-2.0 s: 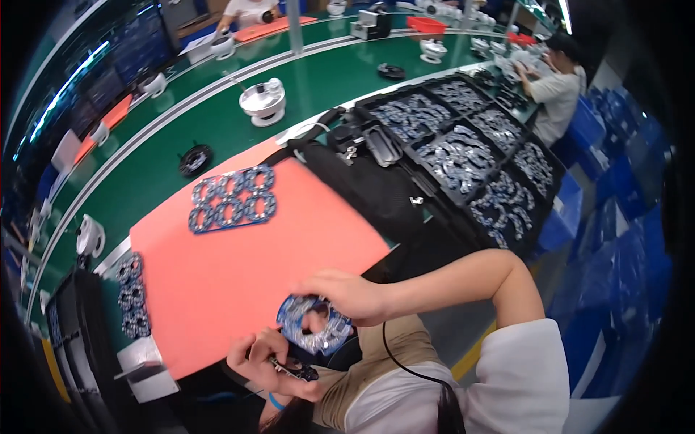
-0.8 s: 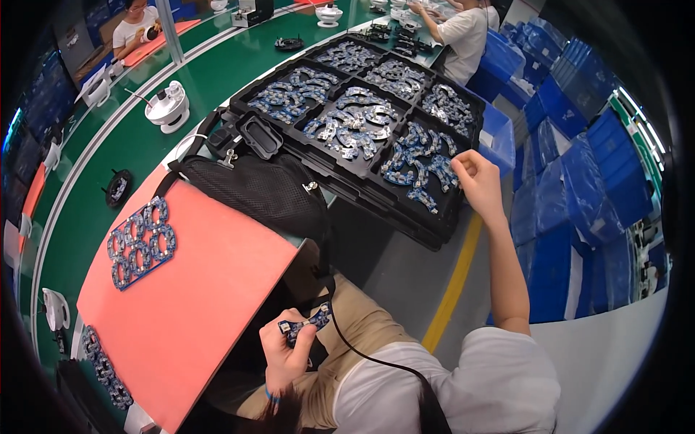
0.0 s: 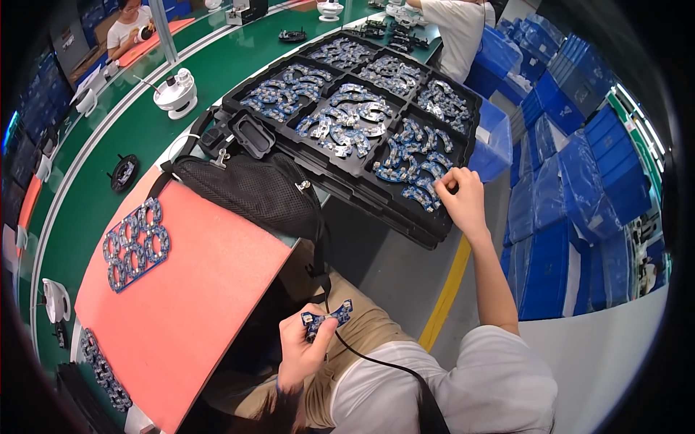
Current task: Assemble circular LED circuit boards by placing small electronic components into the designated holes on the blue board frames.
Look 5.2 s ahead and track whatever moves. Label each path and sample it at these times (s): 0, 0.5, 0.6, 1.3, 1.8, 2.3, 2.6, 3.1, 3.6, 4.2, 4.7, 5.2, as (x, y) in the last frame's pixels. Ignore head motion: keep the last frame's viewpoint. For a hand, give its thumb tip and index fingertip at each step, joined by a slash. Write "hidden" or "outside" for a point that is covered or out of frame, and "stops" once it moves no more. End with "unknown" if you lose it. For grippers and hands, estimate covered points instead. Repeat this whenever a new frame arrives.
curved blue circuit board piece: (328, 318) (355, 299) (407, 195) (443, 160) hidden hidden hidden hidden hidden hidden hidden hidden
curved blue circuit board piece: hidden hidden hidden (332, 296) (339, 294) (375, 269) (433, 122) (417, 123) hidden hidden hidden hidden
curved blue circuit board piece: hidden hidden hidden (323, 308) (328, 300) (320, 300) (324, 299) (323, 286) (334, 277) (347, 89) (310, 64) (302, 72)
left hand: (335, 319)/(330, 326) (364, 305)/(357, 306) (349, 299)/(346, 295) (351, 306)/(319, 286) (361, 300)/(321, 282) (355, 310)/(319, 289) (326, 309)/(310, 277) (326, 292)/(304, 264) (335, 285)/(320, 259) (268, 287)/(255, 274) (208, 305)/(202, 300) (214, 309)/(207, 304)
right hand: (442, 182)/(450, 185) (388, 285)/(381, 274) (425, 206)/(426, 195) (457, 156)/(459, 152) (366, 306)/(360, 298) (389, 261)/(385, 258) (442, 125)/(442, 120) (428, 119)/(427, 114) (403, 142)/(398, 137) (362, 94)/(364, 89) (314, 64)/(319, 56) (310, 66)/(312, 62)

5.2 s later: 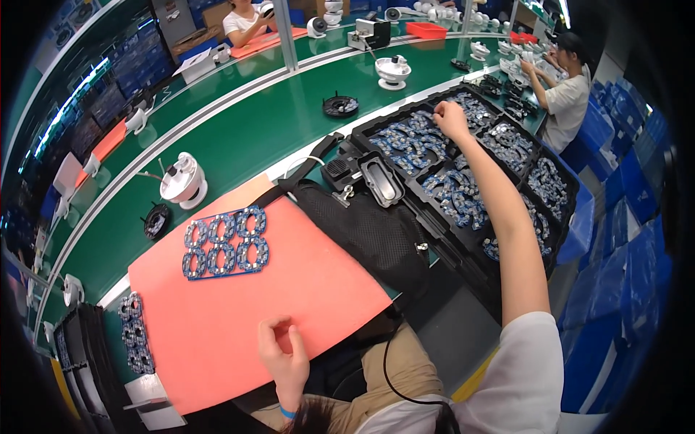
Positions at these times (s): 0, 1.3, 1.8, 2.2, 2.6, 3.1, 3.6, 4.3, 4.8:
blue six-ring circuit board panel: (225, 243) (229, 306) (243, 325) (242, 325) (243, 325) (244, 327) (243, 323) (229, 322) (228, 321)
left hand: (292, 329)/(287, 323) (199, 328)/(195, 307) (216, 335)/(203, 311) (218, 337)/(203, 313) (218, 336)/(204, 312) (221, 336)/(207, 312) (225, 337)/(202, 311) (225, 344)/(199, 316) (230, 346)/(197, 318)
right hand: (435, 115)/(437, 112) (229, 279)/(240, 273) (210, 293)/(205, 287) (205, 302)/(200, 294) (194, 303)/(193, 297) (195, 309)/(190, 303) (200, 306)/(193, 298) (218, 326)/(210, 319) (211, 332)/(202, 330)

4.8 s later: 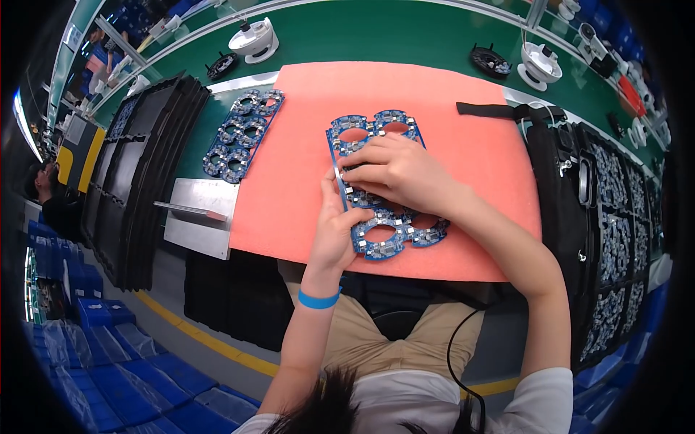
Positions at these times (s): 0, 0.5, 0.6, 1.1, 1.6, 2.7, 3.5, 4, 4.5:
blue six-ring circuit board panel: (387, 184) (390, 178) (389, 177) (385, 175) (384, 176) (382, 177) (384, 176) (382, 176) (379, 173)
left hand: (371, 211)/(350, 159) (375, 216)/(350, 150) (372, 218)/(350, 151) (370, 213)/(342, 147) (368, 209)/(346, 148) (360, 208)/(348, 152) (358, 204)/(345, 154) (361, 205)/(348, 148) (361, 207)/(352, 151)
right hand: (364, 184)/(356, 175) (363, 182)/(359, 174) (367, 174)/(365, 167) (378, 172)/(373, 161) (392, 144)/(388, 134) (381, 127)/(378, 119) (406, 115)/(402, 107) (413, 124)/(411, 115) (413, 132)/(408, 123)

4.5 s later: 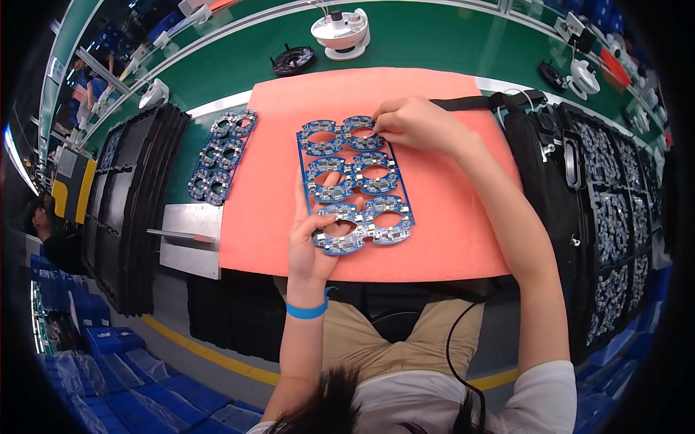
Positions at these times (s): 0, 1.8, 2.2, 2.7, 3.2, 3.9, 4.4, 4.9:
blue six-ring circuit board panel: (354, 181) (338, 167) (338, 167) (325, 162) stops
left hand: (336, 219)/(324, 163) (347, 237)/(337, 176) (347, 235)/(333, 180) (349, 223)/(316, 172) (348, 219)/(327, 178) (351, 220)/(322, 178) (356, 219)/(329, 176) (359, 216)/(341, 178)
right hand: (386, 136)/(381, 127) (357, 165)/(351, 155) (348, 164)/(342, 155) (337, 190)/(328, 180) (330, 203)/(322, 194) (325, 213)/(316, 204) (343, 209)/(335, 201) (355, 192)/(350, 182)

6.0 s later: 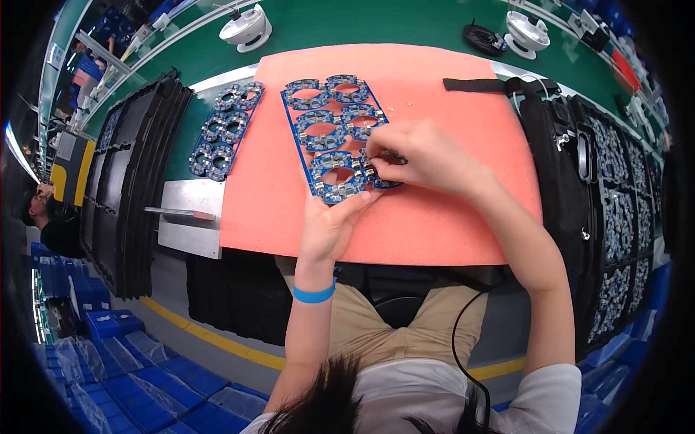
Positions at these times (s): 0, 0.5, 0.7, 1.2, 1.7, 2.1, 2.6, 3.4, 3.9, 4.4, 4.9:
blue six-ring circuit board panel: (340, 132) (341, 132) (345, 131) (344, 132) (348, 132) (350, 132) (348, 131) (322, 131) (317, 127) (337, 106) (349, 70)
left hand: (368, 192)/(350, 146) (368, 192)/(351, 147) (370, 192)/(352, 147) (370, 192)/(351, 144) (368, 194)/(348, 147) (366, 196)/(347, 150) (365, 195)/(347, 149) (353, 189)/(326, 138) (352, 190)/(313, 137) (371, 179)/(320, 123) (350, 139)/(335, 84)
right hand: (383, 169)/(377, 157) (385, 163)/(382, 153) (390, 160)/(393, 146) (409, 154)/(403, 143) (382, 126)/(375, 118) (394, 118)/(390, 109) (394, 123)/(392, 115) (389, 151)/(384, 139) (393, 135)/(387, 127) (381, 110)/(366, 104) (392, 95)/(379, 96)

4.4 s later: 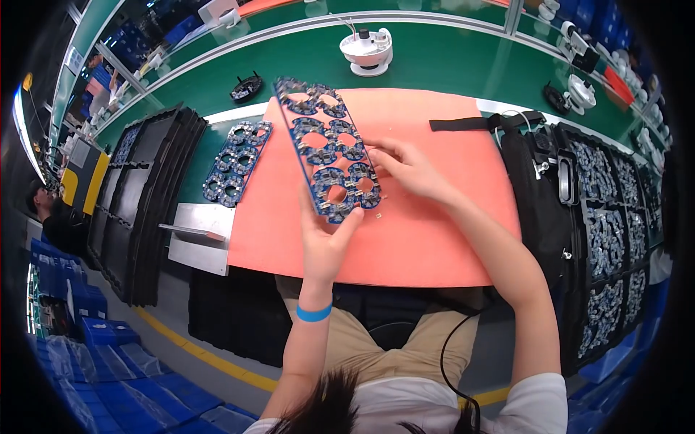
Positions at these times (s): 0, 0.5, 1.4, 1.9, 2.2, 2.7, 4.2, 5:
blue six-ring circuit board panel: (330, 148) (340, 117) (212, 165) (188, 185) (196, 167) (346, 86) (275, 128) (286, 134)
thin translucent stick: hidden hidden hidden hidden hidden hidden (370, 128) (424, 189)
left hand: (359, 211)/(316, 162) (341, 176)/(329, 129) (239, 237)/(228, 224) (194, 248)/(183, 230) (218, 236)/(207, 223) (260, 212)/(259, 209) (262, 137)/(250, 126) (272, 137)/(265, 132)
right hand: (370, 151)/(358, 144) (380, 136)/(370, 136) (214, 134)/(217, 132) (171, 164)/(174, 153) (186, 141)/(191, 133) (364, 58)/(365, 53) (412, 141)/(407, 135) (444, 234)/(443, 223)

